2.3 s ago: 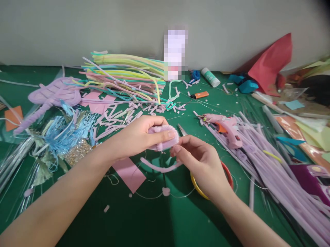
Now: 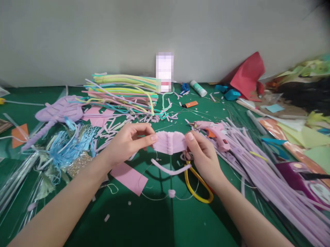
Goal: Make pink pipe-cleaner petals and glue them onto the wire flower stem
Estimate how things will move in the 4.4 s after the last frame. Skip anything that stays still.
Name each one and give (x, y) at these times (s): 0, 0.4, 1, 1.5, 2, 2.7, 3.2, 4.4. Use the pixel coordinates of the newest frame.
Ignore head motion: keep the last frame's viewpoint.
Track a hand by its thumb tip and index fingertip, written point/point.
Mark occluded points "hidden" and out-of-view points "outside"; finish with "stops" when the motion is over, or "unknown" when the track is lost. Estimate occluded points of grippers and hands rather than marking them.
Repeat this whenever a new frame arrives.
pink pipe-cleaner petal on wire stem: (170, 144) (171, 146) (170, 152) (168, 148) (158, 143) (158, 140) (157, 142) (165, 152)
left hand: (162, 138)/(154, 144) (164, 137)/(158, 142) (170, 140)/(165, 148) (170, 146)/(166, 148) (159, 147)/(158, 149) (159, 164)/(154, 154) (162, 164)/(155, 158) (174, 180)/(167, 162)
right hand: (186, 134)/(188, 151) (184, 137)/(188, 152) (178, 140)/(181, 151) (169, 149)/(170, 153) (165, 154)/(166, 159) (161, 171)/(165, 163) (159, 173)/(162, 162) (161, 171)/(163, 172)

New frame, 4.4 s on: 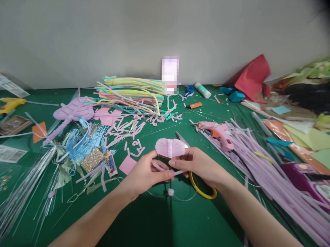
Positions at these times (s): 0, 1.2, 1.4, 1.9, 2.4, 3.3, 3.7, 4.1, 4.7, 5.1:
pink pipe-cleaner petal on wire stem: (170, 149) (180, 132) (182, 125) (179, 124) (179, 135) (177, 144) (182, 149) (183, 152) (178, 156) (178, 158)
left hand: (179, 175)/(172, 158) (150, 138)/(170, 155) (144, 135)/(164, 147) (147, 140)/(157, 152) (160, 147)/(161, 148) (164, 152)/(163, 150) (166, 153)/(165, 153) (163, 154)/(164, 155) (161, 151)/(161, 152) (161, 152)/(162, 155)
right hand: (167, 166)/(169, 168) (180, 144)/(178, 152) (187, 133)/(175, 140) (187, 135)/(179, 138) (175, 151)/(172, 149) (175, 148)/(165, 148) (171, 148)/(169, 153) (171, 149)/(169, 154) (168, 149)/(165, 151) (169, 150)/(164, 154)

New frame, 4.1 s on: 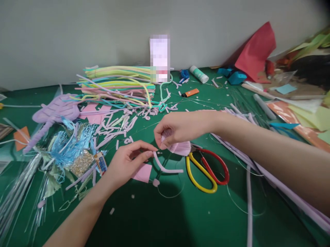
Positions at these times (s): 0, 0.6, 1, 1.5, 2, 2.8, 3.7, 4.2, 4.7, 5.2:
pink pipe-cleaner petal on wire stem: (178, 148) (173, 152) (173, 153) (164, 137) (160, 124) (157, 135) (158, 144) (153, 148) (152, 144) (152, 144)
left hand: (156, 152)/(157, 153) (153, 149)/(155, 150) (153, 150)/(155, 153) (141, 138)/(146, 138) (138, 142)/(141, 134) (148, 145)/(145, 145) (144, 142)/(145, 145) (153, 150)/(148, 147) (135, 137)/(138, 131) (133, 138)/(138, 133)
right hand: (164, 146)/(163, 152) (162, 145)/(159, 148) (163, 146)/(158, 152) (175, 128)/(172, 119) (174, 131)/(167, 137) (170, 138)/(170, 145) (166, 123)/(145, 143) (149, 154)/(150, 147) (171, 141)/(169, 133) (201, 169)/(192, 154)

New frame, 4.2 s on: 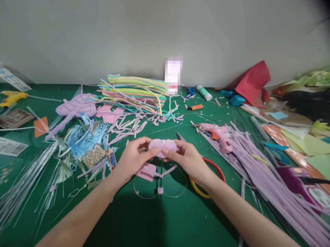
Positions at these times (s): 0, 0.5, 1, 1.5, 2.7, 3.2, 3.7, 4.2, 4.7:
pink hot glue gun: (219, 134) (219, 134) (219, 134) (219, 134) (218, 131) (221, 133) (227, 138) (224, 134) (221, 132)
black power cord: hidden hidden hidden hidden outside outside outside (226, 193) (190, 166)
left hand: (163, 150)/(158, 147) (147, 138)/(149, 134) (145, 138)/(148, 135) (147, 139)/(149, 136) (210, 198)/(215, 183) (224, 198)/(226, 192) outside/(308, 238) (218, 162)/(223, 166) (187, 143)/(195, 146)
right hand: (161, 152)/(160, 148) (178, 145)/(176, 139) (203, 171)/(196, 159) (212, 185)/(194, 164) (225, 145)/(226, 145) (224, 143)/(228, 142) (223, 146)/(226, 143) (233, 143)/(233, 137) (182, 166)/(178, 167)

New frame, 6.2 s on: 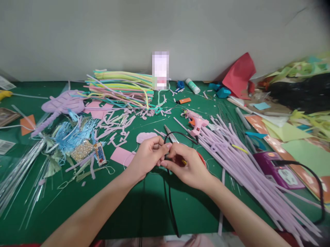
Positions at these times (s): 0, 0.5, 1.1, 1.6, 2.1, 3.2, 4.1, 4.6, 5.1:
pink hot glue gun: (197, 121) (197, 121) (198, 118) (242, 91) (198, 114) (179, 135) (178, 134) stops
black power cord: (165, 152) (165, 148) (150, 161) (156, 185) (138, 147) (144, 144) (146, 140) stops
left hand: (177, 145)/(163, 153) (172, 138)/(164, 148) (159, 143)/(158, 160) (159, 187)/(155, 198) (149, 138)/(148, 149) (156, 143)/(147, 155) (154, 142)/(154, 152) stops
right hand: (161, 162)/(174, 164) (167, 153)/(177, 167) (199, 117)/(198, 120) (216, 114)/(223, 107) (196, 118)/(199, 135) (173, 147)/(185, 150) (174, 144)/(186, 150) stops

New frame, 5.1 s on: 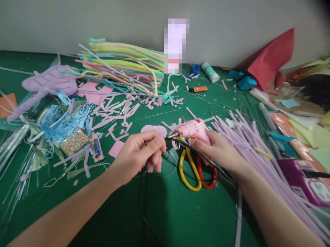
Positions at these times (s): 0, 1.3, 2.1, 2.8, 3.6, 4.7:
left hand: (165, 138)/(163, 153) (163, 136)/(162, 151) (163, 136)/(161, 151) (164, 136)/(161, 152) (163, 136)/(161, 150) (161, 132)/(158, 148)

